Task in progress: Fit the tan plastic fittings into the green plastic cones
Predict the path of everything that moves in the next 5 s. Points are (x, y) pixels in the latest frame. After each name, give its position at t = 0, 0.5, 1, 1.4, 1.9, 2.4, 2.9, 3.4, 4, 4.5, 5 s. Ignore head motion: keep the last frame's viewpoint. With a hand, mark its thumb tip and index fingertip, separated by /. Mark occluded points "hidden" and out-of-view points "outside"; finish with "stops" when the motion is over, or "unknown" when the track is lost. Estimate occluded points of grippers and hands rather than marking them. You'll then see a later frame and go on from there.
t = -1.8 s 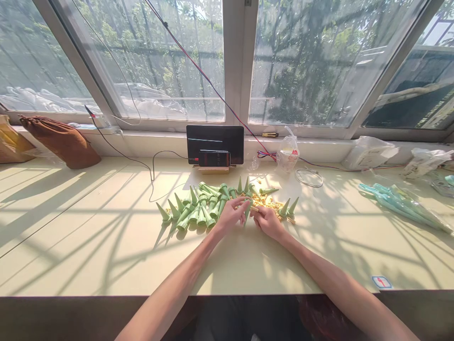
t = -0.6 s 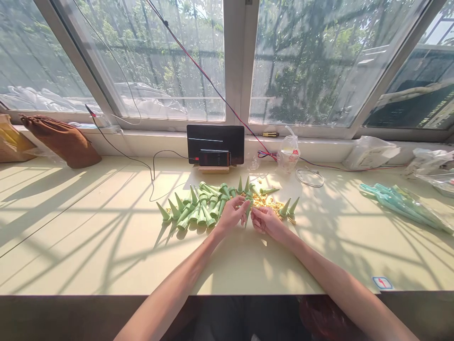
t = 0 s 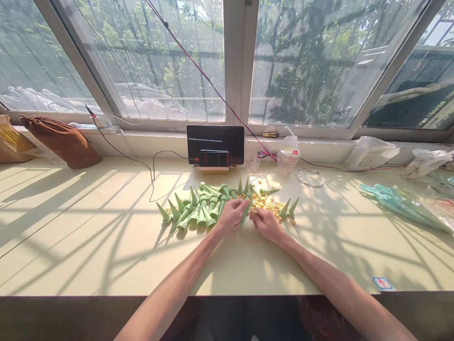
green plastic cone: (245, 214) (245, 214) (248, 210) (250, 205) (248, 210) (245, 214) (246, 214) (246, 214) (249, 209) (251, 203) (249, 209)
left hand: (249, 200)/(248, 209) (250, 201)/(249, 208) (252, 201)/(252, 201) (253, 202)/(252, 198) (251, 202)/(252, 203) (250, 201)/(250, 208) (250, 201)/(251, 207) (251, 202)/(252, 206) (252, 202)/(252, 201) (253, 202)/(252, 197) (252, 202)/(253, 202)
right hand: (250, 215)/(252, 222) (252, 215)/(253, 222) (250, 210)/(254, 222) (256, 207)/(258, 217) (253, 208)/(255, 221) (251, 213)/(255, 223) (254, 213)/(255, 222) (256, 215)/(254, 221) (251, 210)/(253, 223) stops

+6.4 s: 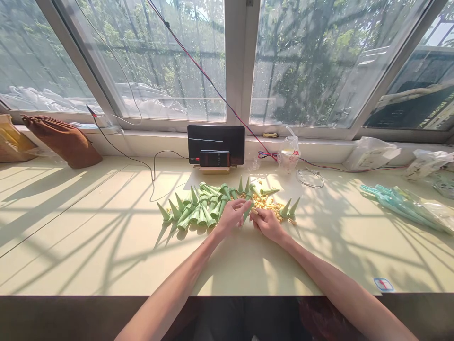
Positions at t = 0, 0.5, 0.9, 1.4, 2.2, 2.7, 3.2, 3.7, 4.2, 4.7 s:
green plastic cone: (246, 214) (252, 203) (251, 203) (246, 213) (245, 214) (251, 205) (250, 207) (245, 216) (245, 217) (253, 203)
left hand: (252, 202)/(252, 209) (253, 202)/(254, 197) (253, 203)/(252, 197) (251, 202)/(252, 205) (252, 203)/(251, 209) (254, 204)/(253, 199) (253, 203)/(254, 199) (252, 202)/(249, 212) (252, 203)/(251, 210) (254, 205)/(253, 198)

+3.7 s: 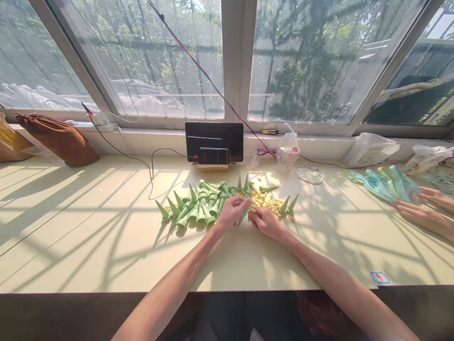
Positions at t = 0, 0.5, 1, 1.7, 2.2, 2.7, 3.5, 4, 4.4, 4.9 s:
green plastic cone: (244, 213) (243, 214) (251, 200) (243, 214) (246, 211) (252, 201) (247, 211) (250, 208) stops
left hand: (251, 199)/(248, 209) (251, 200)/(250, 207) (253, 202)/(252, 195) (250, 200)/(252, 208) (252, 201)/(253, 204) (253, 201)/(253, 195) (250, 199)/(244, 214) (250, 197)/(248, 209) (250, 198)/(246, 212) (250, 198)/(246, 212)
right hand: (248, 213)/(252, 223) (248, 212)/(253, 222) (253, 207)/(257, 216) (247, 213)/(252, 222) (249, 211)/(253, 222) (254, 205)/(258, 216) (248, 209)/(252, 222) (248, 212)/(256, 219) stops

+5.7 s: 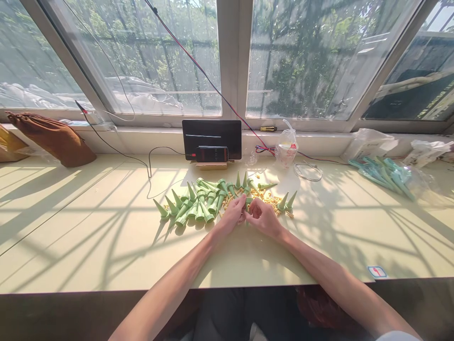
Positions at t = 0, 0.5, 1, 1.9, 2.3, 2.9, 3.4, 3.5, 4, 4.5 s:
green plastic cone: (248, 206) (247, 206) (242, 206) (245, 218) stops
left hand: (247, 194)/(243, 208) (248, 193)/(246, 206) (249, 198)/(245, 198) (248, 204)/(246, 206) (246, 205)/(247, 204) (241, 202)/(243, 202) (253, 207)/(252, 216) (254, 210)/(252, 219) (254, 212)/(255, 220) (249, 206)/(253, 204)
right hand: (246, 214)/(253, 213) (246, 211)/(253, 209) (250, 203)/(250, 209) (252, 205)/(252, 208) (258, 198)/(256, 199) (257, 200)/(252, 199) (255, 203)/(248, 203) (254, 204)/(248, 204) (254, 204)/(251, 206) (254, 200)/(251, 197)

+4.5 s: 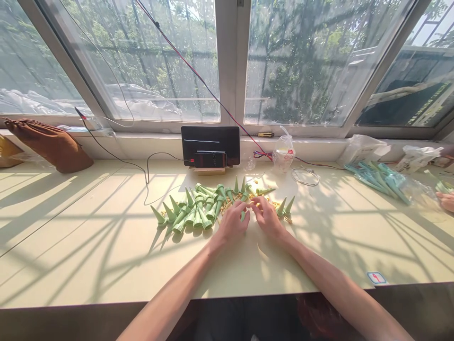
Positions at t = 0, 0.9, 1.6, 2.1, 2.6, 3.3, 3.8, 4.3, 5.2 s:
green plastic cone: (244, 220) (244, 220) (244, 220) (244, 220) (244, 220) (244, 220) (244, 220) (244, 220) (238, 207)
tan plastic fitting: hidden (249, 204) (253, 203) (258, 202) stops
left hand: (248, 212)/(252, 210) (249, 209)/(252, 209) (250, 208)/(251, 213) (250, 209)/(251, 213) (242, 205)/(245, 202) (245, 210)/(244, 207) (245, 209)/(246, 208) (246, 207)/(248, 205) (243, 203)/(245, 200)
right hand: (253, 205)/(250, 203) (251, 205)/(250, 205) (254, 202)/(251, 205) (260, 196)/(257, 201) (260, 196)/(258, 201) (259, 196)/(259, 202) (258, 198)/(259, 201) stops

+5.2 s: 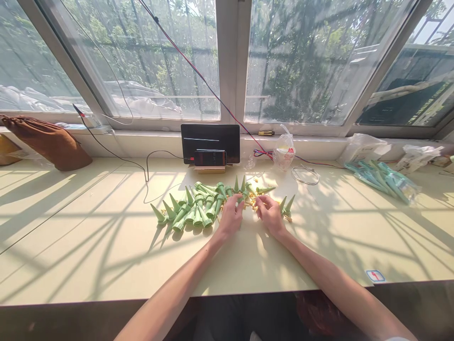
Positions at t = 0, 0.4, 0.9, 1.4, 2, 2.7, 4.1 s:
tan plastic fitting: (255, 199) (256, 199) (256, 199) (251, 201) (249, 201) stops
right hand: (256, 198)/(256, 202) (257, 198)/(257, 201) (258, 198)/(258, 199) (254, 201)/(254, 202) (252, 202)/(252, 202) (250, 205)/(251, 204) (249, 206)/(249, 206)

